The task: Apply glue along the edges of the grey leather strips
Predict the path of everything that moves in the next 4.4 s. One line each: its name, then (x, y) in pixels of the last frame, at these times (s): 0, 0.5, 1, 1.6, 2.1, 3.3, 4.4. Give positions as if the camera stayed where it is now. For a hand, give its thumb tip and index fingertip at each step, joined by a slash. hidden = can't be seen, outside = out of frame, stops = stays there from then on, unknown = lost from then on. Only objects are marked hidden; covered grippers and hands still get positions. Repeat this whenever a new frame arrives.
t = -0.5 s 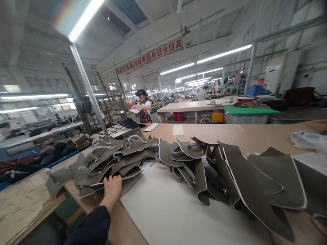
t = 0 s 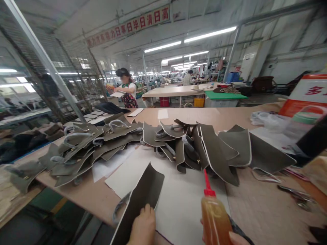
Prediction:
amber glue bottle with red nozzle: hidden hidden (195, 202) (184, 186) (184, 185) (186, 197) (187, 234)
left hand: (146, 216)/(152, 214) (157, 204)/(156, 207) (154, 201)/(157, 207) (155, 201)/(158, 207) (155, 200)/(158, 206) stops

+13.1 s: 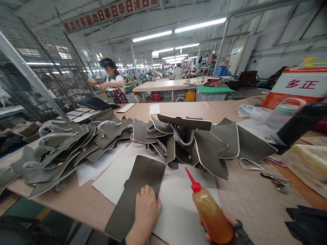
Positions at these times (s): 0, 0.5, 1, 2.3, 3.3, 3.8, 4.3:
amber glue bottle with red nozzle: (211, 214) (205, 210) (209, 209) (190, 192) (191, 215) (191, 239) outside
grey leather bag panel: (136, 196) (135, 200) (138, 209) (137, 212) (137, 215) (136, 218) (136, 218)
left hand: (155, 199)/(152, 193) (150, 199)/(154, 196) (156, 209)/(158, 192) (162, 190)/(163, 194) stops
right hand: (226, 207)/(209, 209) (213, 205)/(212, 197) (219, 206)/(218, 197) (193, 191)/(194, 182) (196, 212)/(196, 201) (197, 234)/(195, 218) outside/(195, 234)

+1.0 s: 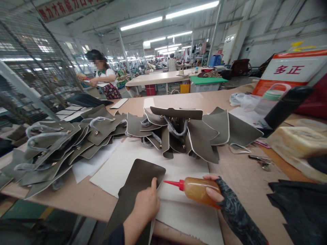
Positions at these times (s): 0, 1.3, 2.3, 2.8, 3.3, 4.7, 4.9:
amber glue bottle with red nozzle: (200, 191) (182, 178) (184, 197) (184, 217) (185, 232) (219, 186) (216, 185)
grey leather bag panel: (135, 199) (134, 201) (135, 204) stops
left hand: (152, 197)/(154, 181) (158, 180)/(159, 183) (157, 180)/(159, 183) (157, 180)/(159, 182) (157, 180)/(159, 182) (154, 195)/(160, 188) (152, 203)/(159, 193)
right hand: (209, 187)/(208, 180) (185, 177)/(186, 169) (188, 195)/(189, 185) (189, 213)/(188, 200) (190, 227)/(187, 214) (226, 185)/(210, 181) (228, 187)/(210, 184)

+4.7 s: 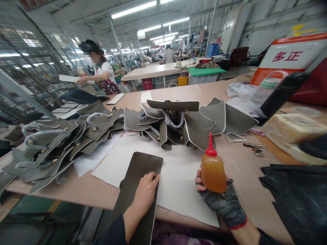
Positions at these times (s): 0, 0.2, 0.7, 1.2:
grey leather bag panel: (136, 195) (136, 194) (138, 194) (147, 189)
left hand: (153, 184)/(159, 177) (151, 192)/(158, 182) (129, 185)/(123, 179) (132, 187)/(128, 182)
right hand: (220, 170)/(205, 168) (221, 172)/(205, 171) (218, 174)/(227, 166) (165, 186)/(165, 180)

